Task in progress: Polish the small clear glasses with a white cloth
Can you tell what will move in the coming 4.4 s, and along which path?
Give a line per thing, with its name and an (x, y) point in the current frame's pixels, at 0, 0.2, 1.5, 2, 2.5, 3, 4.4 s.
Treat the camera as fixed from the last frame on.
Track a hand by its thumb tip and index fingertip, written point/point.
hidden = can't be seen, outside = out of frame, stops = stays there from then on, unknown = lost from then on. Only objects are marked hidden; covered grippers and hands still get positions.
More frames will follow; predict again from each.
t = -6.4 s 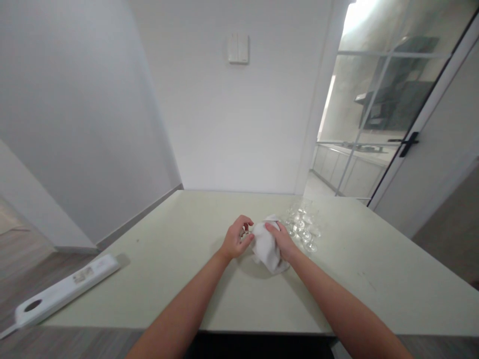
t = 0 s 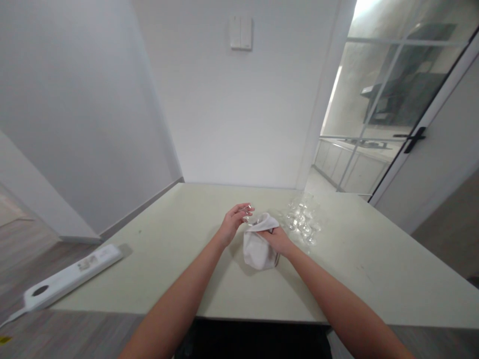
left hand: (248, 213)/(251, 206) (251, 216)/(253, 206) (256, 221)/(253, 205) (259, 225)/(258, 214) (258, 221)/(254, 209) (251, 213)/(247, 205) (254, 216)/(253, 210)

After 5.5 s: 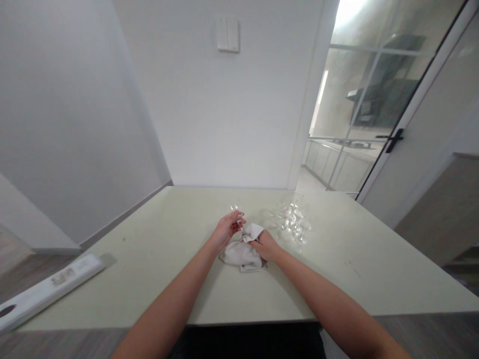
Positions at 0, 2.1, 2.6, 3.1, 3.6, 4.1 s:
white cloth: (243, 251) hidden hidden (258, 258) stops
small clear stemmed glass: (237, 218) (282, 240) (285, 241) hidden hidden hidden
left hand: (238, 212)/(243, 215) (283, 244)/(282, 244) (286, 246)/(285, 241) (275, 228)/(270, 227) (249, 222)/(243, 214) (249, 222)/(243, 214)

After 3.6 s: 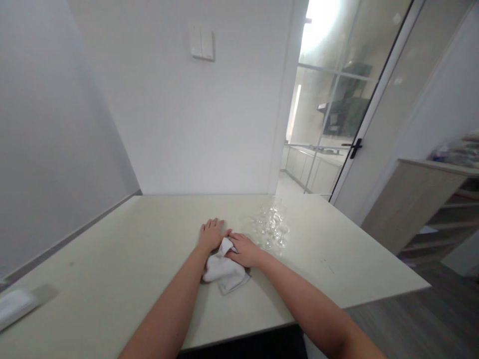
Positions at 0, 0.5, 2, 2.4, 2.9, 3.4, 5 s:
left hand: (229, 230)/(223, 223) (229, 230)/(223, 222) (229, 230)/(223, 223) (229, 230)/(223, 222) (229, 230)/(223, 223) (229, 230)/(223, 222) (265, 203)/(273, 198)

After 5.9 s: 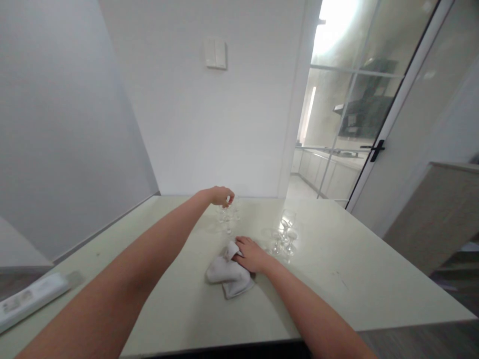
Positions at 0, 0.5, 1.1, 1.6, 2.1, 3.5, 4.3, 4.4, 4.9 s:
set of small clear glasses: (228, 216) (188, 225) (191, 225) (193, 226) (193, 226) (196, 223) stops
set of small clear glasses: (283, 239) (283, 239) (283, 239) (283, 239) (283, 239) (282, 239) (270, 219) (259, 217) (187, 264)
left hand: (225, 207)/(229, 205) (184, 215)/(189, 212) (189, 216)/(193, 213) (194, 217)/(195, 212) (194, 216)/(195, 213) (279, 220)/(292, 225) (265, 206)/(269, 210) (255, 205)/(259, 210) (188, 241)/(192, 250)

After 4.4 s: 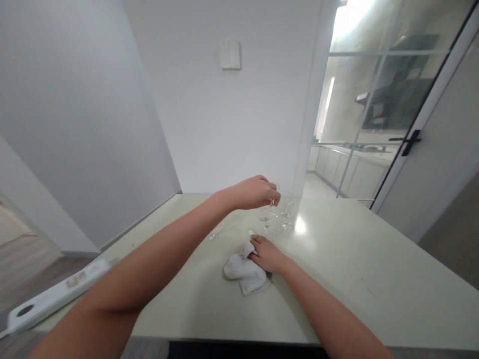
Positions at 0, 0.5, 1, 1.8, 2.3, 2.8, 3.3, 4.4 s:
set of small clear glasses: (275, 215) (206, 259) (198, 250) (202, 246) stops
left hand: (271, 204)/(275, 208) (207, 237)/(211, 245) (196, 235)/(196, 241) (199, 234)/(202, 236) (201, 233)/(208, 227) (200, 231)/(203, 219) (189, 228)/(190, 222) (198, 247)/(198, 230)

